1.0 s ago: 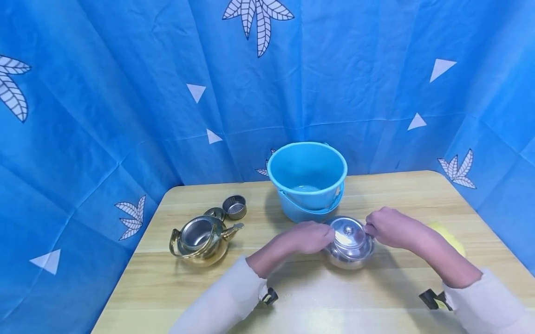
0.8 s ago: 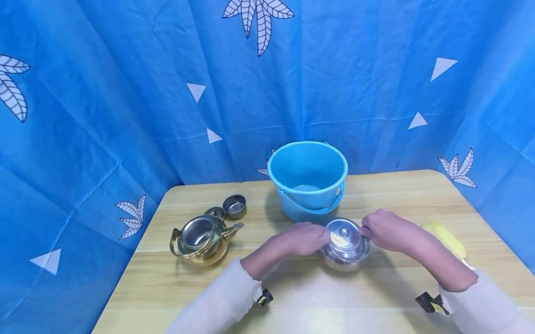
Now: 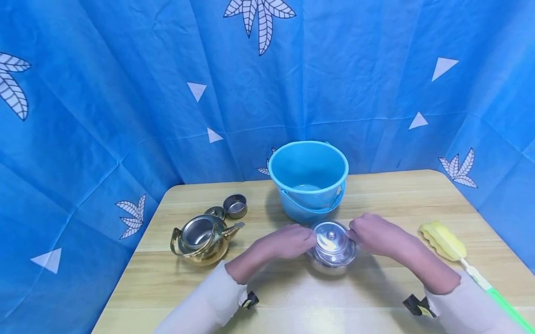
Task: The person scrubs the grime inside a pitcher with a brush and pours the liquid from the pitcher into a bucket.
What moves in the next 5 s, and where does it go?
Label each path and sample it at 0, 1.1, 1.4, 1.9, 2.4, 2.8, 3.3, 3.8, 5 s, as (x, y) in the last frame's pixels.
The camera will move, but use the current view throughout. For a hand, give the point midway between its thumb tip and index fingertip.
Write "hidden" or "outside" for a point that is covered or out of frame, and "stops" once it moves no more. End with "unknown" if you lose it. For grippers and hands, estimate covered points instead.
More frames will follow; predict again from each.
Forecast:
silver metal teapot: (332, 250) (315, 251) (311, 252) (308, 253) stops
silver teapot lid: (330, 238) (313, 239) (309, 240) (306, 241) stops
left hand: (309, 244) (291, 245) (287, 246) (284, 248) (281, 249) (281, 251) (280, 249) (281, 245) (281, 244)
right hand: (349, 240) (332, 242) (327, 243) (326, 243) (324, 244) (323, 245) (322, 238) (308, 238) (302, 238)

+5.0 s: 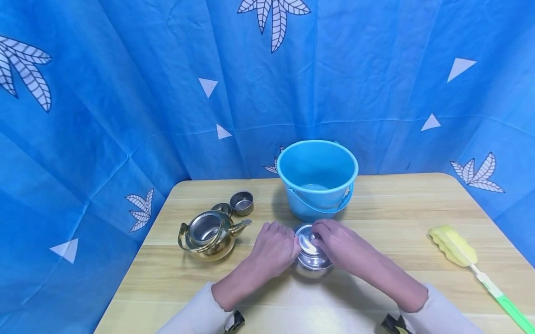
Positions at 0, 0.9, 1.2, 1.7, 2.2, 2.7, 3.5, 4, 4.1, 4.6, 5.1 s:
silver teapot lid: (310, 240) (312, 240) (315, 238) (317, 236) (321, 232) (335, 231) (354, 223) (363, 216) (364, 215) (369, 212) (370, 208)
right hand: (310, 238) (314, 237) (316, 236) (318, 233) (322, 229) (336, 229) (356, 222) (365, 215) (366, 215) (372, 210) (372, 206)

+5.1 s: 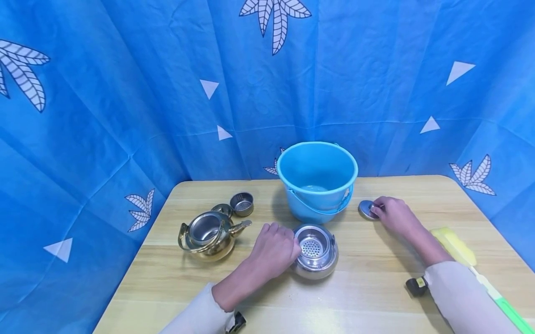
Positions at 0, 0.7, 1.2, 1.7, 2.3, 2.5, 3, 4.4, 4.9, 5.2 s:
right hand: (372, 207) (370, 210) (369, 207) (352, 214) (326, 227) (321, 230) (313, 235) (318, 231) stops

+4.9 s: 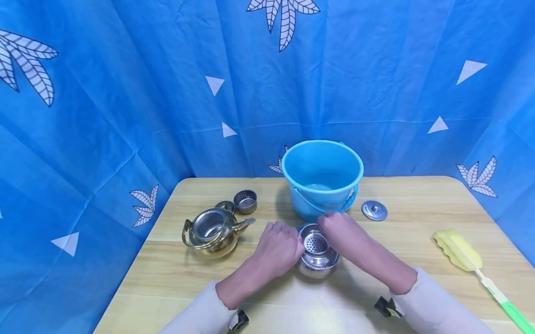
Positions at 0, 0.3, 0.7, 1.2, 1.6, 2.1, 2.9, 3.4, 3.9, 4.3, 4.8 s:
silver tea strainer basket: (315, 240) (316, 240) (316, 241) (315, 240) (315, 239) (317, 237) (344, 222) (360, 223) (371, 228) (375, 230) (379, 231)
right hand: (322, 229) (322, 228) (323, 228) (322, 226) (324, 226) (322, 224) (348, 209) (365, 210) (375, 216) (380, 219) (385, 221)

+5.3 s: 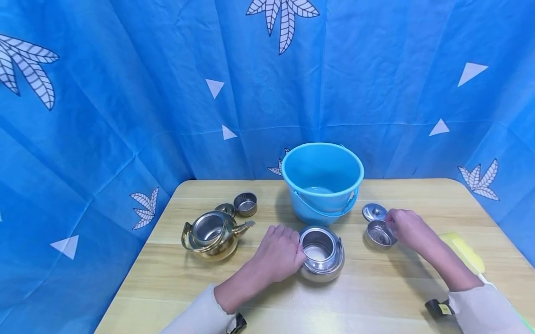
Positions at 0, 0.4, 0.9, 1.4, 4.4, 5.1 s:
yellow sponge brush with green handle: (481, 276) (481, 276) (481, 276) (481, 276) (484, 259) (475, 248)
right hand: (386, 225) (387, 225) (387, 227) (404, 233) (495, 265) (476, 248)

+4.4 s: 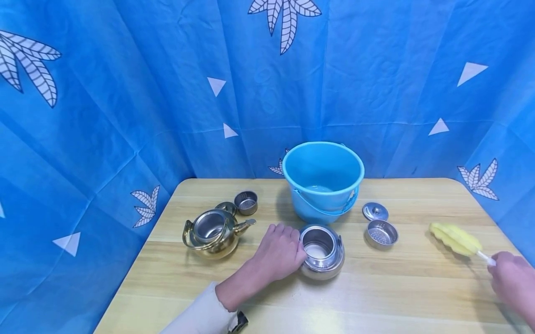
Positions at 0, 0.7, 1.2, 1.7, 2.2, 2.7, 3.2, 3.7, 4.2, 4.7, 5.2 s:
yellow sponge brush with green handle: (483, 256) (474, 245) (455, 238) (435, 236) (414, 240) (389, 242) (373, 242) (364, 238) (359, 231) (341, 222) (333, 224)
right hand: (494, 263) (475, 247) (452, 239) (433, 239) (408, 245) (382, 248) (369, 250) (363, 247) (365, 235) (345, 225) (340, 226)

